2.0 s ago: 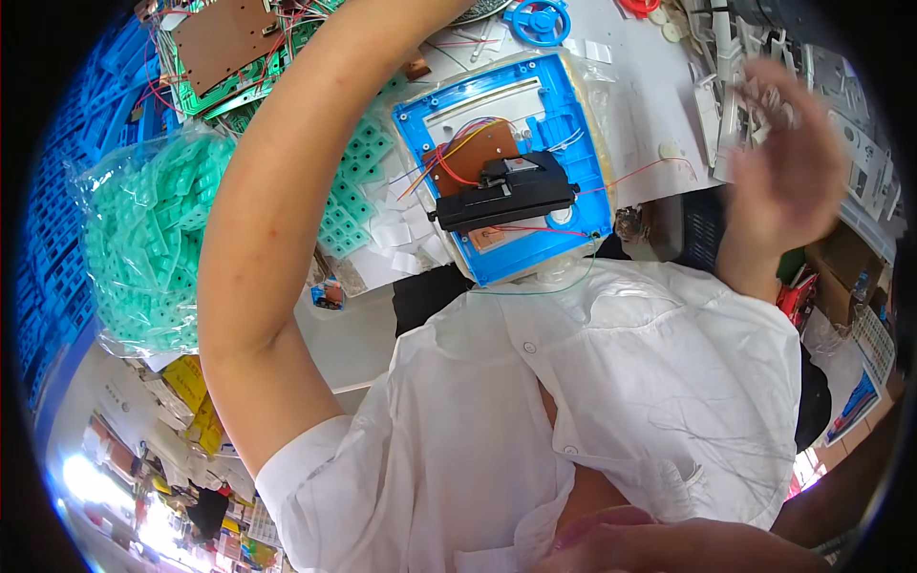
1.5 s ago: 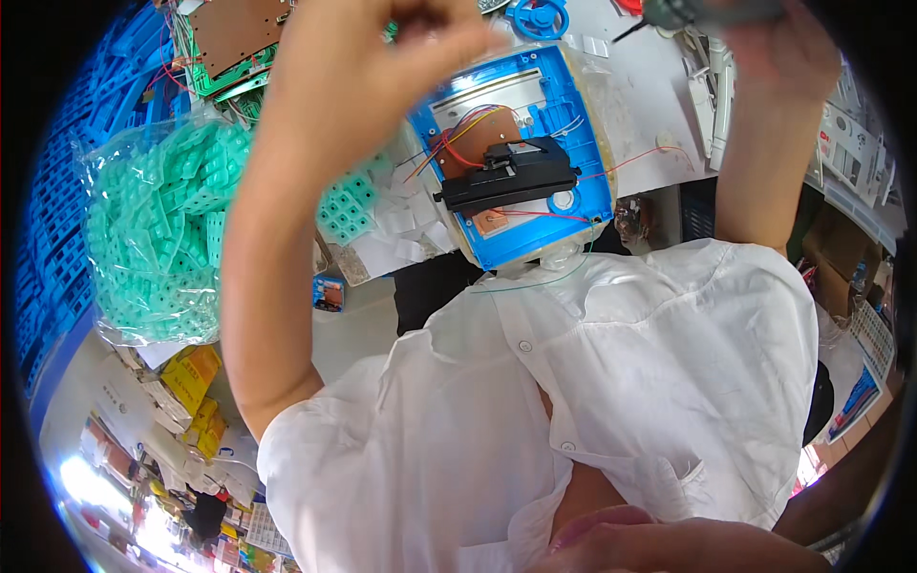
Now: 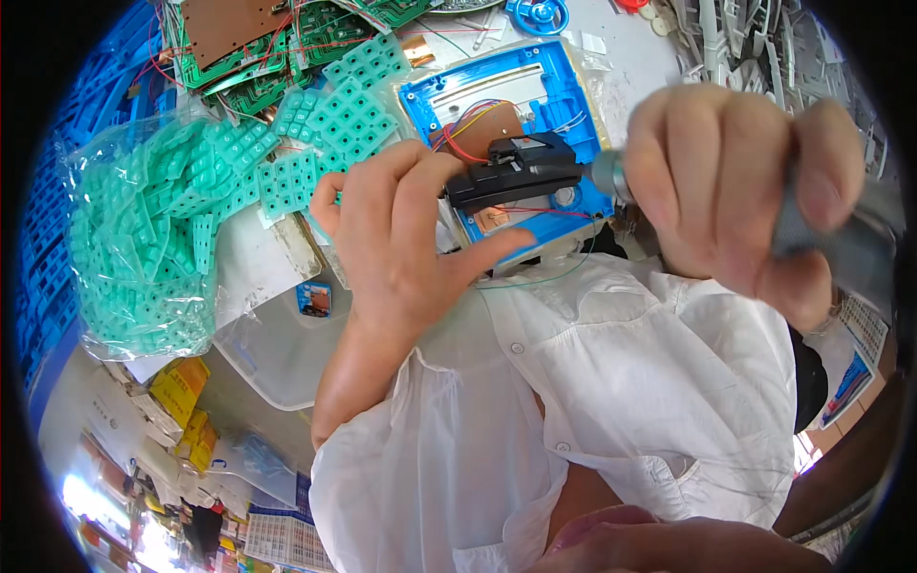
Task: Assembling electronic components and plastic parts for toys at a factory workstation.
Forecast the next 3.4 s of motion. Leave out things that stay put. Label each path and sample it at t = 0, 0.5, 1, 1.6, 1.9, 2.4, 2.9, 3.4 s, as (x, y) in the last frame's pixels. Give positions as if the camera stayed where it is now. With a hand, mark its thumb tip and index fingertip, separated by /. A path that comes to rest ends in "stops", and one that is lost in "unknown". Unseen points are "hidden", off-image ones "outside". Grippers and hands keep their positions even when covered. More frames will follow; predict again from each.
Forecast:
gray electric screwdriver: (795, 222) (730, 165) (714, 226) (684, 186) (677, 168) (781, 95) hidden hidden
left hand: (508, 220)/(471, 171) (489, 215)/(463, 170) (495, 217)/(470, 175) (505, 217)/(478, 180) (505, 217)/(477, 182) (493, 223)/(474, 182) stops
right hand: (795, 330)/(818, 234) (658, 250)/(630, 144) (614, 289)/(631, 202) (550, 239)/(545, 145) (520, 239)/(535, 149) unknown

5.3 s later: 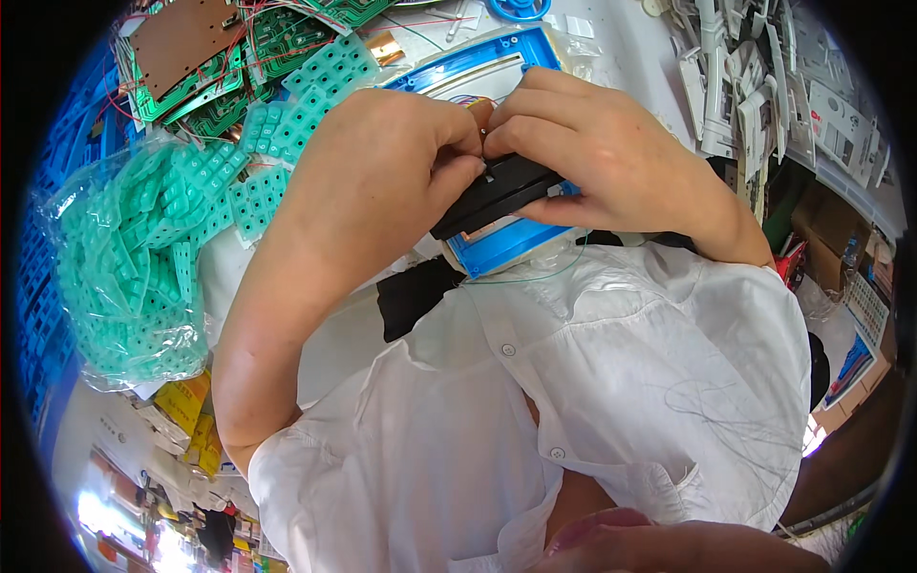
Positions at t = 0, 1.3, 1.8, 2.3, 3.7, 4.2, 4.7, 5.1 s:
left hand: (459, 161)/(461, 149) (465, 160)/(470, 152) (454, 157)/(446, 143) (460, 245)/(451, 185) (470, 235)/(472, 175) (459, 228)/(446, 183) stops
right hand: (533, 203)/(499, 150) (535, 205)/(499, 160) (535, 211)/(492, 154) (529, 206)/(491, 152) (528, 203)/(493, 155) (526, 214)/(495, 154) (524, 168)/(508, 147) (482, 155)/(499, 134)

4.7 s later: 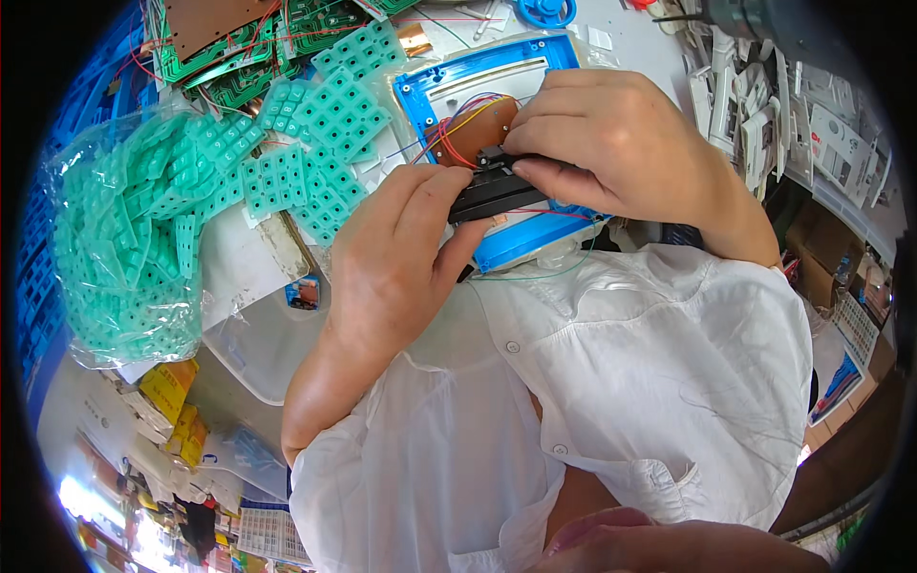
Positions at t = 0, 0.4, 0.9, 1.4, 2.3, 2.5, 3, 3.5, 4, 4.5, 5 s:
black plastic toy mechanism: (502, 191) (513, 186) (517, 188) (519, 179) (510, 184) (512, 185) (509, 186) (515, 171) (486, 94) (511, 78) (539, 138)
left hand: (473, 219)/(466, 173) (476, 220)/(468, 172) (490, 223)/(474, 173) (482, 222)/(471, 167) (463, 193)/(462, 161) (470, 153)/(469, 141) (474, 160)/(466, 155) (477, 196)/(464, 127) (451, 131)/(426, 79) (459, 151)/(406, 80) (507, 179)/(496, 144)
right hand: (541, 166)/(528, 145) (503, 150)/(520, 131) (503, 148)/(519, 125) (558, 193)/(518, 136) (553, 202)/(526, 145) (551, 203)/(525, 147) (549, 208)/(512, 144) (563, 189)/(528, 131) (547, 126)/(522, 58) (567, 104)/(532, 40) (582, 136)/(549, 83)

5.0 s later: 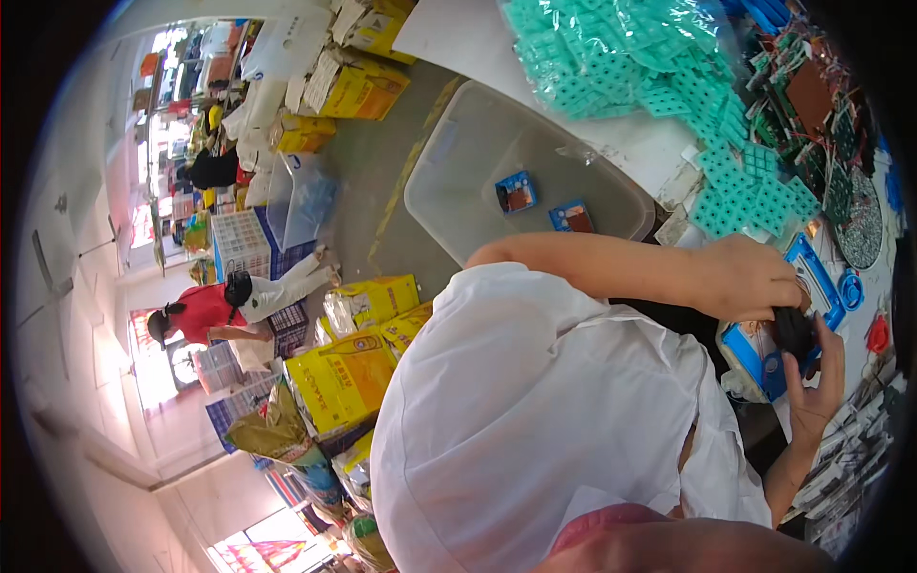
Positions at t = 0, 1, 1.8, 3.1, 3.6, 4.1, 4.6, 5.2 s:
black plastic toy mechanism: (792, 329) (775, 327) (779, 333) (777, 332) (770, 320) stops
left hand: (768, 323)/(788, 306) (779, 297)/(786, 294) (789, 305)/(793, 304) (784, 306)/(788, 299) (780, 265)/(784, 263) (744, 313)/(781, 299) (748, 323)/(779, 306) (749, 322)/(782, 300)
right hand: (796, 357)/(819, 318) (772, 354)/(797, 321) (772, 353)/(798, 320) (769, 356)/(796, 319) (769, 357)/(798, 317) (771, 351)/(796, 319) (769, 357)/(798, 316) (771, 349)/(797, 316)

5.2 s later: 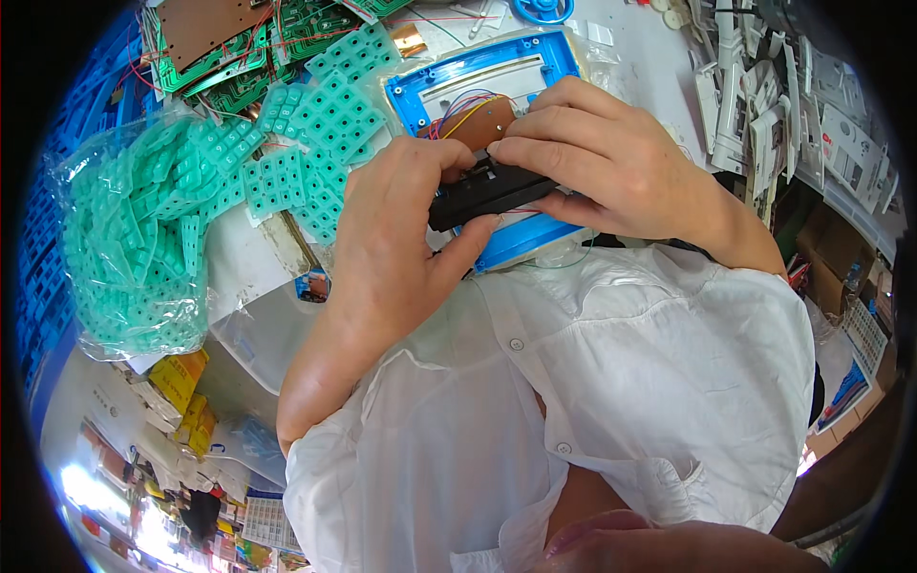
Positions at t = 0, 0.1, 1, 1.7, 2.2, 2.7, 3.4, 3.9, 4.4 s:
black plastic toy mechanism: (491, 192) (490, 190) (508, 177) (517, 175) (518, 174) (521, 175) (520, 175) (508, 177) (497, 173)
gray electric screwdriver: hidden hidden (751, 12) (803, 58) (812, 90) (803, 78) (786, 15) hidden hidden
left hand: (480, 222)/(468, 164) (479, 223)/(464, 165) (478, 224)/(463, 181) (485, 219)/(468, 182) (484, 219)/(467, 179) (482, 223)/(471, 184) (486, 220)/(475, 180) (480, 216)/(471, 175) (473, 212)/(457, 159)

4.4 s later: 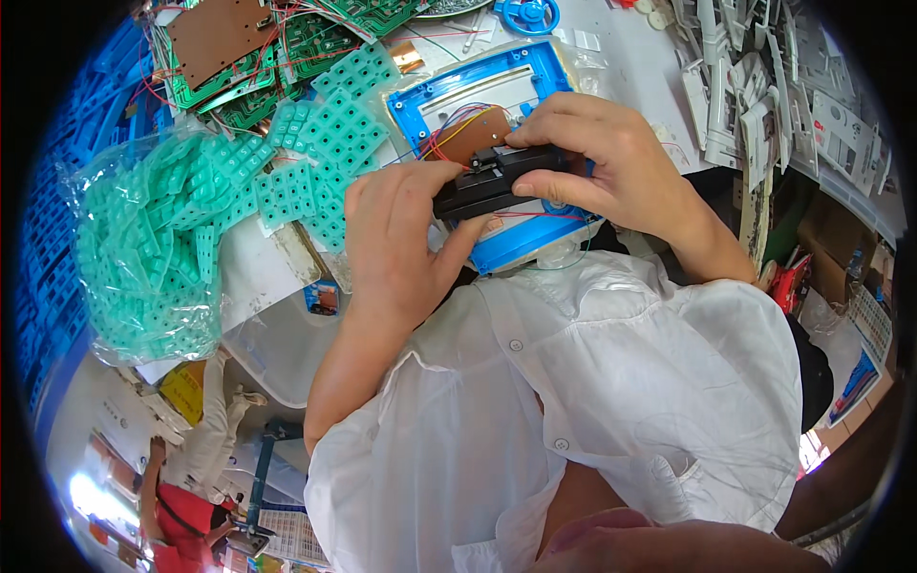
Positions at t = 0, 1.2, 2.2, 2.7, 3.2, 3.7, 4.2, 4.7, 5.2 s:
black plastic toy mechanism: (494, 180) (475, 77) (485, 88) (473, 93) (482, 90) stops
gray electric screwdriver: hidden hidden hidden hidden hidden hidden outside (686, 7) (819, 88)
left hand: (474, 219)/(456, 168) (452, 163)/(396, 104) (459, 167)/(437, 106) (455, 164)/(441, 103) (459, 170)/(445, 108) outside outside outside (530, 119)/(535, 110)
right hand: (528, 187)/(522, 140) (521, 105)/(506, 64) (544, 111)/(520, 45) (531, 102)/(517, 67) (531, 99)/(511, 53) unknown

